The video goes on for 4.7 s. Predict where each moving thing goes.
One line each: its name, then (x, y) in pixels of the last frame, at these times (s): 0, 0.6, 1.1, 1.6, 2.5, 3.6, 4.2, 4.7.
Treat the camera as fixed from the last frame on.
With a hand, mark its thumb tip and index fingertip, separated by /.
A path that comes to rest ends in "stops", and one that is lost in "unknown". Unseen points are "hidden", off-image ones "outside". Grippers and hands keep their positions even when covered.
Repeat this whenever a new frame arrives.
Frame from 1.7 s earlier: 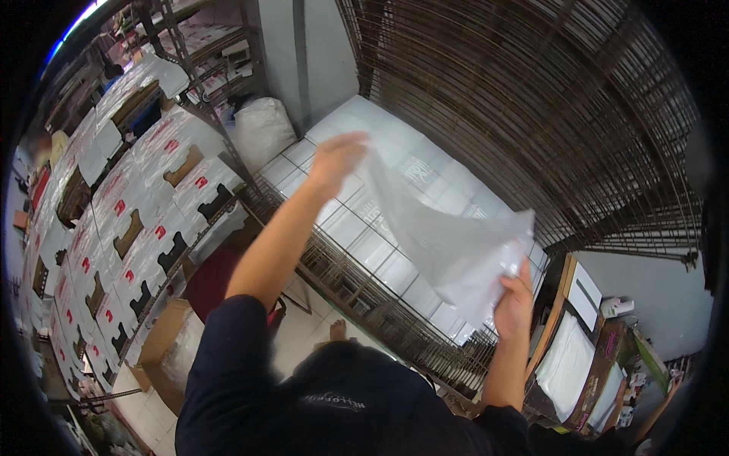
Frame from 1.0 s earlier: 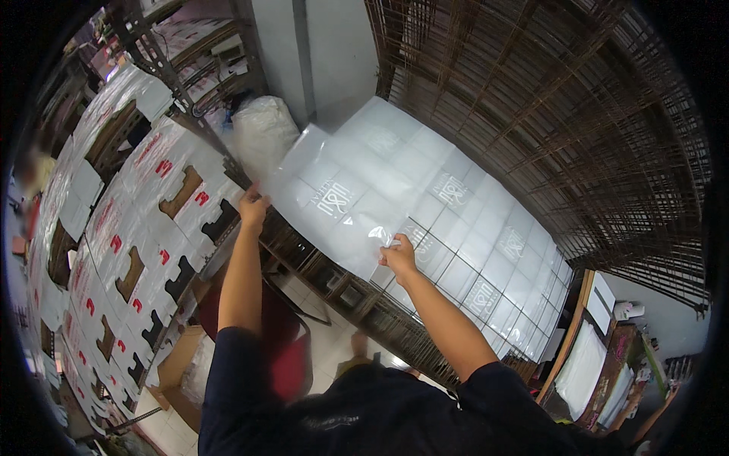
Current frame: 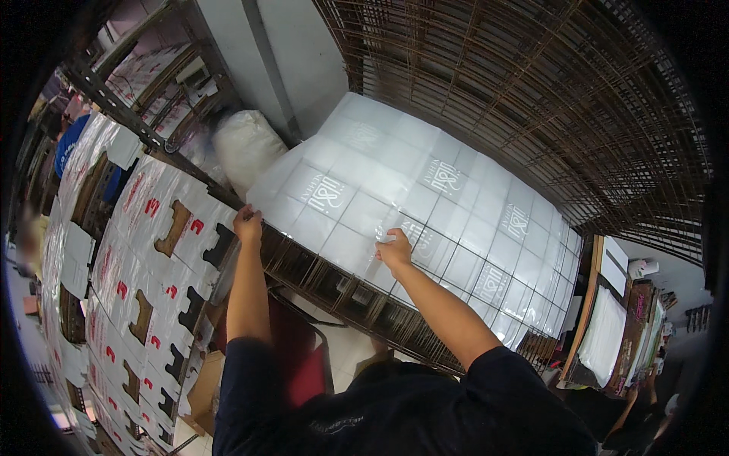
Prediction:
translucent printed plastic bag: hidden hidden hidden hidden hidden (603, 424) (569, 359) (414, 268)
left hand: (257, 211)/(250, 205) (299, 264)/(283, 254) (424, 341)/(427, 329) (447, 345)/(452, 329) (426, 361)/(429, 348) (574, 355)/(570, 361) (473, 268)/(474, 253) (336, 255)/(327, 241)
right hand: (377, 245)/(386, 235) (452, 276)/(457, 265) (544, 346)/(547, 344) (549, 380)/(552, 380) (601, 357)/(597, 353) (613, 429)/(618, 418) (607, 337)/(610, 300) (481, 275)/(486, 263)

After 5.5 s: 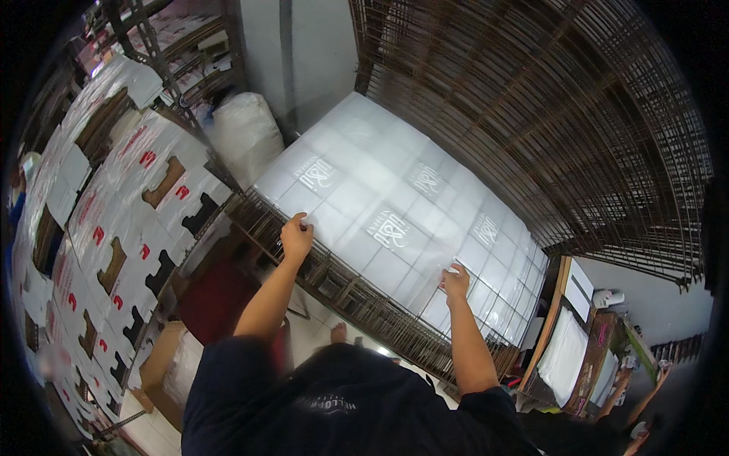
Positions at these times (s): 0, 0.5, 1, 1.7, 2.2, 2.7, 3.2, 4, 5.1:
translucent printed plastic bag: hidden hidden hidden hidden hidden (626, 397) (626, 397) (589, 374) (582, 407)
left hand: (311, 226)/(304, 215) (309, 228)/(302, 216) (298, 254)/(280, 236) (317, 298)/(301, 277) (342, 353)/(343, 338) (374, 346)/(360, 335) (340, 351)/(340, 337) (403, 390)/(393, 377) (509, 327)/(509, 321)
right hand: (443, 271)/(449, 266) (441, 272)/(448, 266) (475, 302)/(480, 298) (496, 366)/(499, 367) (504, 374)/(505, 372) (509, 383)/(510, 384) (553, 374)/(550, 375) (548, 371)/(546, 373) (589, 421)/(597, 397)

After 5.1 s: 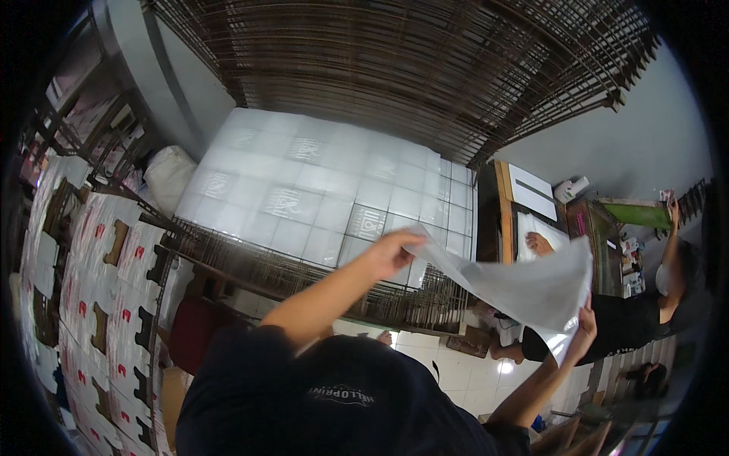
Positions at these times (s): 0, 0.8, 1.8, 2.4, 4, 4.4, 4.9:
translucent printed plastic bag: (530, 287) (359, 233) (366, 229) stops
left hand: (422, 240)/(423, 236) (305, 248)/(299, 236) (298, 249)/(297, 244) (286, 258)/(281, 249) (284, 320)/(275, 313) (293, 326)/(286, 315) (285, 324)/(278, 315)
right hand: (584, 310)/(583, 279) (437, 262)/(442, 260) (437, 261)/(441, 257) (447, 266)/(452, 264) (463, 301)/(467, 310) stops

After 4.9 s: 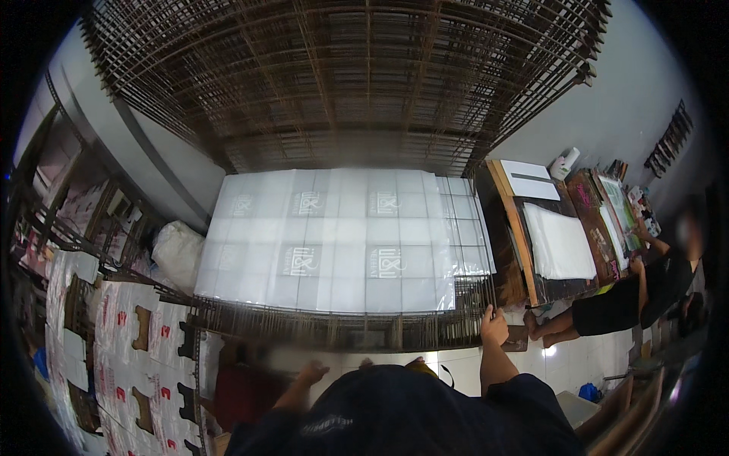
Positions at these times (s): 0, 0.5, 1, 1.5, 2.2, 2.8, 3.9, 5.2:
translucent printed plastic bag: hidden hidden hidden hidden (612, 227) (567, 248) (550, 257) (460, 228)
left hand: (327, 371)/(318, 364) (326, 376)/(322, 370) (325, 382)/(315, 375) (316, 381)/(315, 375) (342, 377)/(339, 372) (378, 391)/(374, 383) (526, 232)/(520, 220) (418, 271)/(410, 261)
right hand: (490, 307)/(495, 315) (493, 307)/(500, 313) (492, 308)/(500, 313) (497, 301)/(498, 309) (545, 312)/(537, 315) (569, 281)/(562, 279) (591, 225)/(589, 219) (494, 274)/(497, 269)

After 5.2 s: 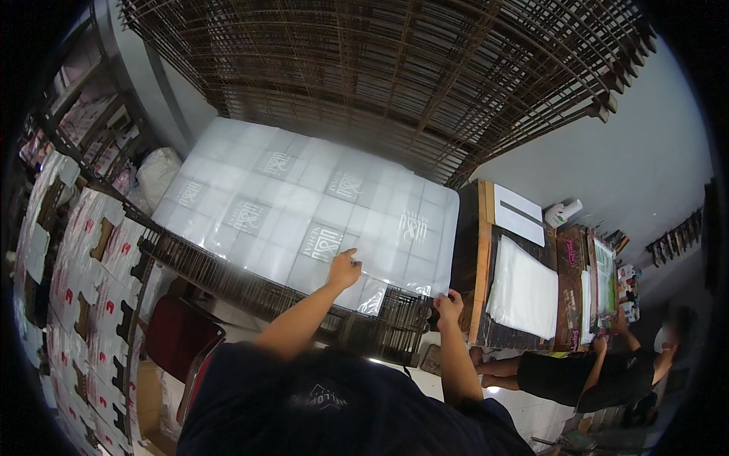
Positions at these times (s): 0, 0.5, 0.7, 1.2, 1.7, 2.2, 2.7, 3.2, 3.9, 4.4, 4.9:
translucent printed plastic bag: hidden hidden hidden hidden (590, 297) (590, 297) (590, 297) (557, 297) (548, 301) (542, 307) (567, 325)
hinged wire drying shelf: hidden hidden hidden hidden hidden hidden hidden (447, 58) (372, 76) (329, 200) (297, 236)
left hand: (358, 264)/(354, 251) (352, 260)/(348, 247) (353, 259)/(347, 246) (353, 261)/(347, 246) (324, 273)/(316, 258) (330, 279)/(324, 266) (330, 283)/(325, 269) (389, 145)/(392, 116) (436, 35)/(419, 9) (347, 256)/(330, 251) (328, 349)/(319, 343)
right hand: (440, 295)/(445, 291) (438, 288)/(443, 284) (438, 288)/(442, 283) (439, 289)/(444, 284) (440, 289)/(444, 285) (437, 290)/(441, 287) (489, 322)/(487, 323) (506, 313)/(516, 327) (508, 325)/(511, 334) (550, 328)/(555, 329) (568, 278)/(574, 248)

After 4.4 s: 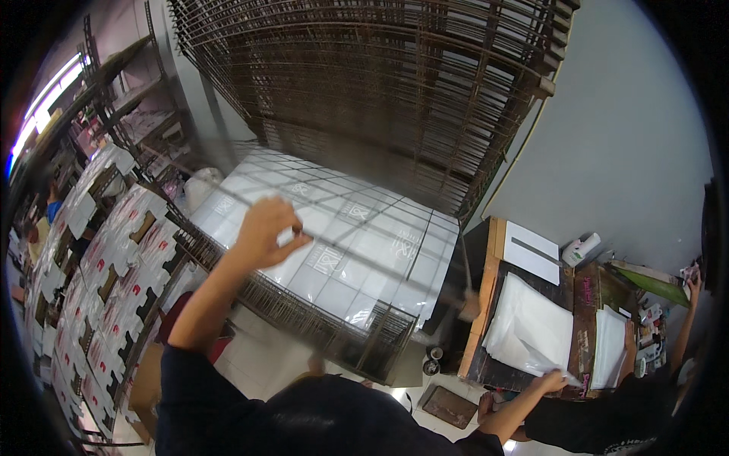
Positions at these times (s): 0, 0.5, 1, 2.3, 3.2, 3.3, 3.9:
translucent printed plastic bag: (533, 334) (509, 322) (216, 221) (253, 171) (262, 172) (263, 173) (269, 170)
hinged wire drying shelf: (330, 217) (310, 255) (303, 246) (317, 240) stops
left hand: (308, 238)/(295, 231) (310, 348)/(303, 341) (299, 341)/(301, 330) (212, 321)/(212, 316) (214, 317)/(214, 312) (215, 320)/(214, 314) (248, 320)/(248, 311)
right hand: (558, 369)/(565, 371) (551, 294)/(560, 262) (283, 215)/(253, 193) (292, 186)/(300, 175) (292, 187)/(301, 180) (291, 187)/(300, 180) (328, 224)/(333, 217)

